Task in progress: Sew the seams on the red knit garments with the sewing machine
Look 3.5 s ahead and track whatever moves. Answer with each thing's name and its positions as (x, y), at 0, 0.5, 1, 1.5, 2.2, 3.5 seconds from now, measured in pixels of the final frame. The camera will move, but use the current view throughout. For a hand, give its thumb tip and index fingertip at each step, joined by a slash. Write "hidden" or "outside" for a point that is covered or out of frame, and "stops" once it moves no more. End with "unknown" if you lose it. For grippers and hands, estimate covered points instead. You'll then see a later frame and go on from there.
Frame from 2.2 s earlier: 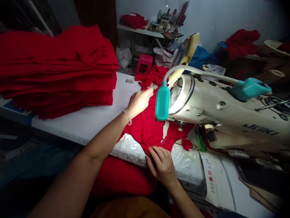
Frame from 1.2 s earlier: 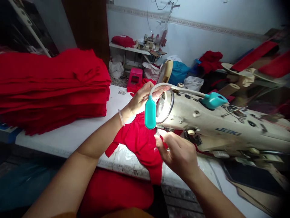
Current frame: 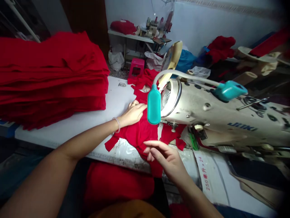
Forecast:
red knit fabric piece: (141, 133) (147, 145) (150, 146) (149, 141) (149, 137) (155, 145)
green thread snips: (193, 140) (193, 140) (193, 140) (193, 140) (193, 140) (172, 159)
left hand: (143, 112)/(150, 107) (150, 125)/(152, 121) (146, 126)/(150, 123) (151, 117)/(148, 117) (137, 126)/(143, 123) (161, 135)/(157, 135)
right hand: (150, 147)/(143, 143) (160, 146)/(156, 145) (151, 129)/(150, 132) (155, 119)/(152, 121) (151, 153)/(147, 153) (170, 150)/(163, 152)

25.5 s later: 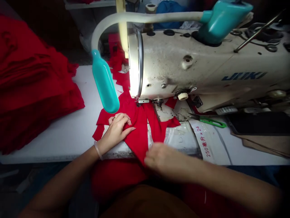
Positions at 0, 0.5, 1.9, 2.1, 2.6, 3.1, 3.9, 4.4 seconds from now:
red knit fabric piece: (138, 130) (141, 125) (139, 124) (136, 123) (138, 122) (135, 119) (134, 112) (136, 120)
left hand: (135, 128)/(130, 126) (133, 130)/(137, 127) (134, 137)/(140, 136) (134, 137)/(140, 136) (135, 127)/(139, 124) (133, 113)/(138, 110) unknown
right hand: (149, 160)/(149, 161) (135, 167)/(134, 150) (151, 114)/(147, 110) (146, 118)/(140, 112) (143, 121)/(140, 113) (139, 120)/(137, 111) (136, 121)/(138, 121) (142, 115)/(140, 112)

